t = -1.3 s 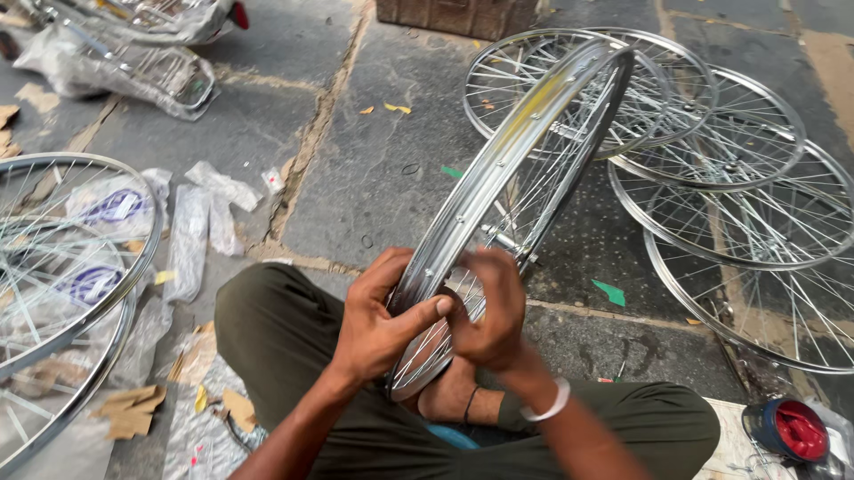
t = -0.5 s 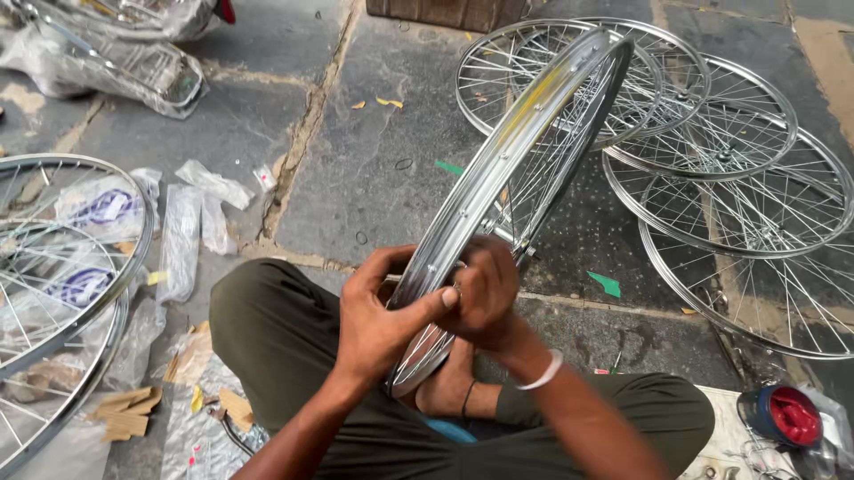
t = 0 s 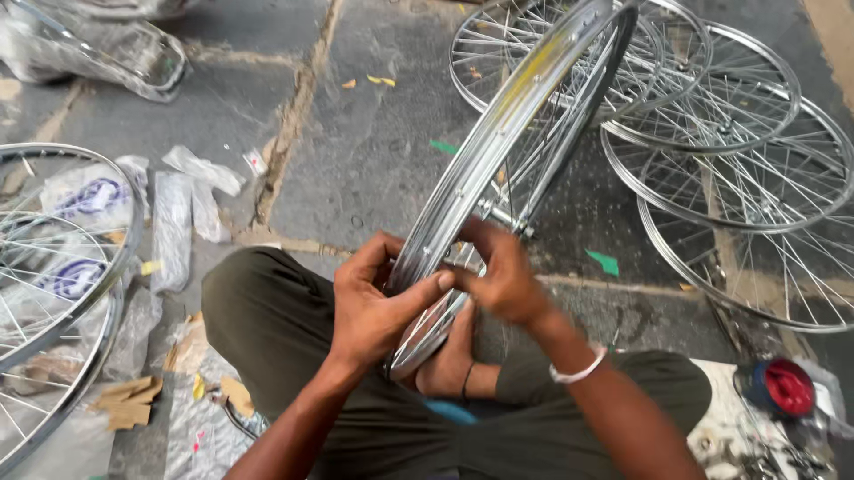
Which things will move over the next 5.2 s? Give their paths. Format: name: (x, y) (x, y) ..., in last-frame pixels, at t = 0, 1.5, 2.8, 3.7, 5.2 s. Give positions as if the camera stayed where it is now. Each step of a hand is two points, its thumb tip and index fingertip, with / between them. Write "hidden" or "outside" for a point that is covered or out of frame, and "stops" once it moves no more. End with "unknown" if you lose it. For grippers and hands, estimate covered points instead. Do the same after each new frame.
silver spoked bicycle wheel: (510, 184) (494, 190) (501, 200) (501, 203) (508, 183)
small metal spoke key: hidden (417, 271) (446, 318) (437, 321) hidden
left hand: (444, 283)/(422, 269) (409, 279)/(384, 241) (445, 304)/(432, 258) (441, 298)/(427, 255) (436, 289)/(410, 267)
right hand: (437, 280)/(431, 249) (424, 262)/(424, 251) (437, 284)/(453, 264) (422, 289)/(448, 260) (440, 274)/(441, 251)

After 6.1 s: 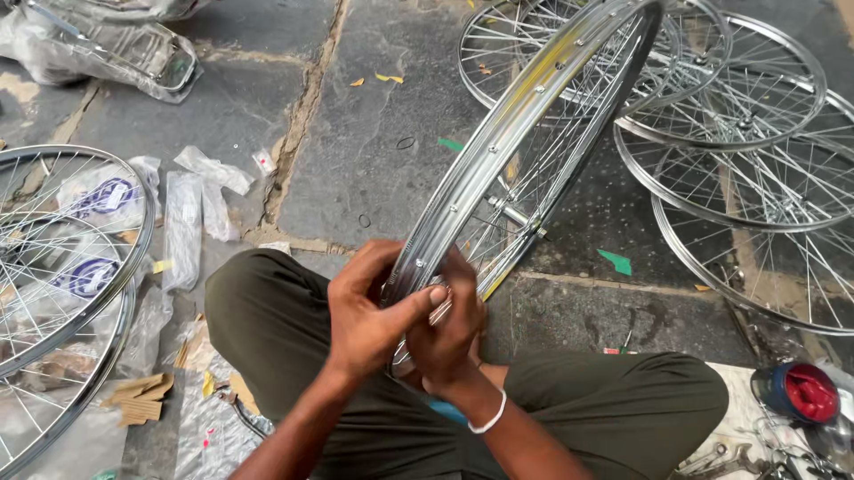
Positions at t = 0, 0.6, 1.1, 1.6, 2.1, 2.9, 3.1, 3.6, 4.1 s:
silver spoked bicycle wheel: (520, 180) (502, 180) (500, 193) (517, 196) (499, 193) (500, 204) (499, 213) (492, 198) (484, 189)
small metal spoke key: (439, 304) (430, 289) (423, 278) (461, 281) (451, 288) (460, 296) (461, 297) hidden hidden
left hand: (442, 295)/(424, 253) (414, 307)/(391, 268) (421, 300)/(413, 267) (437, 292)/(416, 248) (435, 291)/(410, 252) (439, 305)/(404, 251) (439, 303)/(405, 252) (431, 289)/(401, 264) (426, 297)/(389, 246)
right hand: (424, 283)/(445, 256) (432, 312)/(422, 255) (432, 290)/(434, 269) (418, 280)/(448, 267) (416, 289)/(446, 277) (438, 296)/(425, 254) (433, 264)/(440, 229) (433, 253)/(441, 231) (439, 287)/(424, 252)

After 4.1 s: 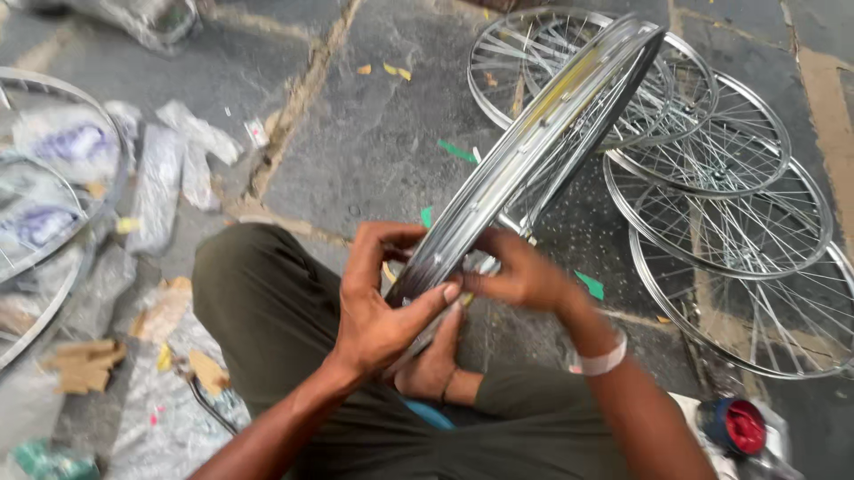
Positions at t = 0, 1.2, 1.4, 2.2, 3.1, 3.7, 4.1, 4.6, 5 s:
silver spoked bicycle wheel: (523, 193) (529, 210) (540, 194) (536, 193) (534, 201) (541, 191) (536, 203) (511, 200) (518, 202)
left hand: (449, 288)/(420, 233) (470, 306)/(455, 256) (467, 291)/(433, 226) (443, 281)/(421, 246) (451, 239)/(434, 208) (473, 239)/(451, 220) (485, 253)/(470, 209) (489, 249)/(475, 203) (491, 254)/(481, 208)
right hand: (455, 281)/(444, 245) (466, 278)/(485, 238) (469, 300)/(446, 266) (432, 261)/(449, 228) (455, 242)/(455, 194) (460, 231)/(478, 200) (466, 237)/(488, 203) (481, 239)/(504, 206) (471, 231)/(490, 213)

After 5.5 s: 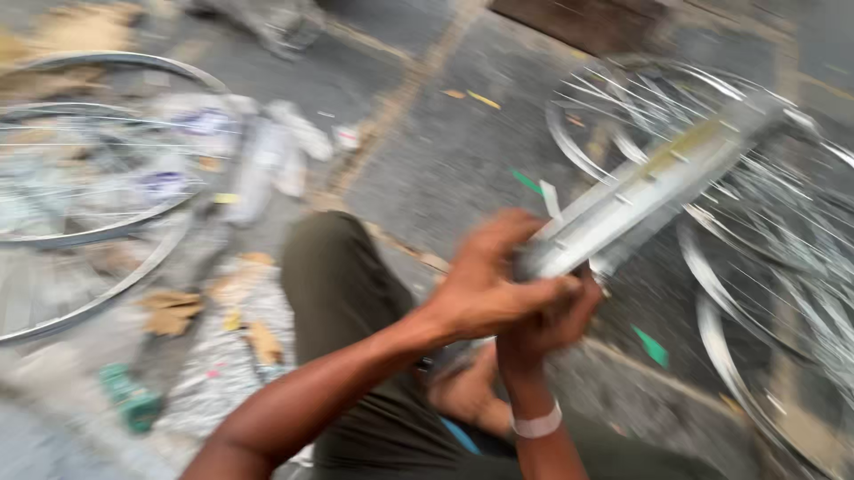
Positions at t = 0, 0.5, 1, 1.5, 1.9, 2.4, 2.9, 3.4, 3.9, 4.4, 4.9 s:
silver spoked bicycle wheel: (614, 227) (619, 219) (584, 247) (572, 261) (568, 244) (502, 347) (504, 345) (562, 211) (584, 211) (590, 221) (595, 215)
left hand: (570, 287)/(559, 228) (593, 273)/(556, 211) (609, 269)/(583, 233) (599, 274)/(583, 223) (604, 267)/(577, 206) (590, 283)/(575, 237) (591, 290)/(576, 239) (490, 300)/(482, 231) (502, 306)/(478, 263) (501, 314)/(492, 282) (507, 308)/(490, 249)
right hand: (543, 278)/(574, 258) (574, 253)/(600, 245) (535, 207)/(529, 200) (504, 204)/(496, 195) (496, 206)/(489, 195) (502, 215)/(495, 201) (473, 220)/(469, 205) (556, 269)/(561, 260) (501, 308)/(499, 266) (484, 304)/(516, 286) (481, 284)/(500, 243)

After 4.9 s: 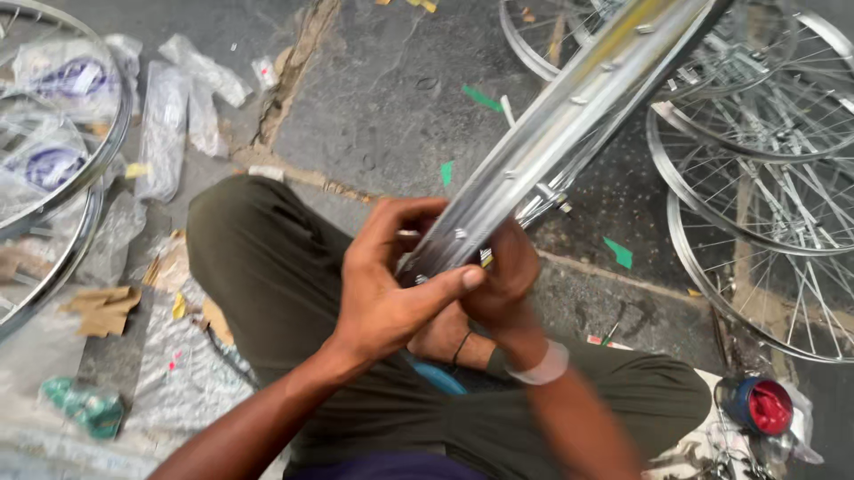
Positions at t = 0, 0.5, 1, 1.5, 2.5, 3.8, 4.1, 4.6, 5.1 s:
silver spoked bicycle wheel: (554, 153) (560, 149) (568, 150) (570, 151) (580, 173) (574, 177) (586, 164) (577, 163) (592, 148)
small metal spoke key: hidden hidden hidden (547, 218) (489, 268) hidden (502, 243) hidden hidden
left hand: (470, 277)/(444, 212) (481, 273)/(456, 233) (462, 295)/(451, 233) (475, 269)/(460, 184) (471, 251)/(449, 202) (485, 269)/(474, 216) (487, 267)/(460, 216) (466, 286)/(450, 223) (483, 254)/(466, 205)
right hand: (445, 245)/(459, 197) (494, 263)/(478, 232) (510, 243)/(507, 224) (554, 220)/(568, 201) (464, 242)/(496, 233) (462, 260)/(489, 224) (484, 233)/(501, 207) (524, 188)/(516, 179) (494, 249)/(483, 203)

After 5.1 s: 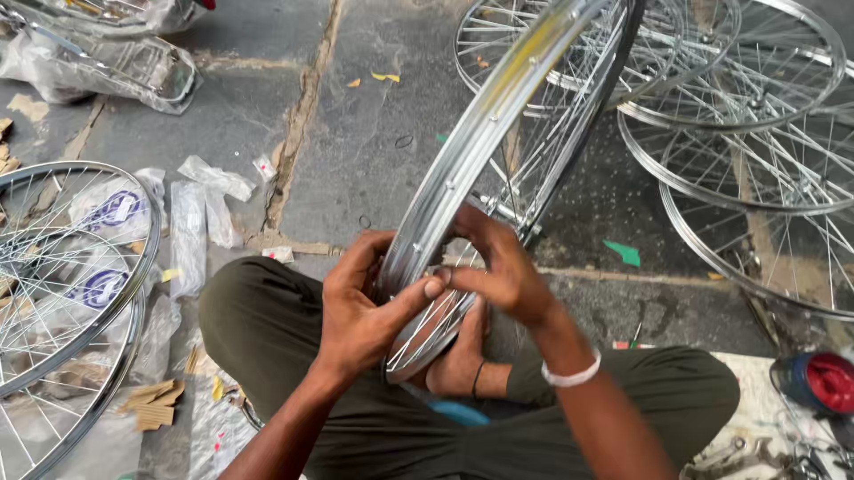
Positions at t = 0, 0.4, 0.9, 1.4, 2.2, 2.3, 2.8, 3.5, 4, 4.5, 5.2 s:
silver spoked bicycle wheel: (514, 173) (515, 190) (515, 189) (514, 189) (503, 191) (503, 189) (497, 201) (492, 198) (493, 197) (494, 190) (496, 206)
left hand: (436, 288)/(415, 246) (447, 302)/(440, 253) (439, 307)/(409, 243) (450, 303)/(430, 227) (425, 289)/(398, 245) (430, 290)/(400, 241) (437, 290)/(416, 254) (428, 285)/(380, 223) (440, 295)/(405, 240) (436, 294)/(409, 249) (442, 286)/(408, 243)
right hand: (450, 281)/(431, 241) (433, 278)/(460, 242) (441, 272)/(464, 247) (505, 208)/(516, 192) (421, 268)/(417, 224) (414, 263)/(417, 225) (437, 273)/(446, 235) (416, 256)/(446, 232) (425, 257)/(451, 233) (437, 258)/(442, 230) (425, 277)/(447, 257)

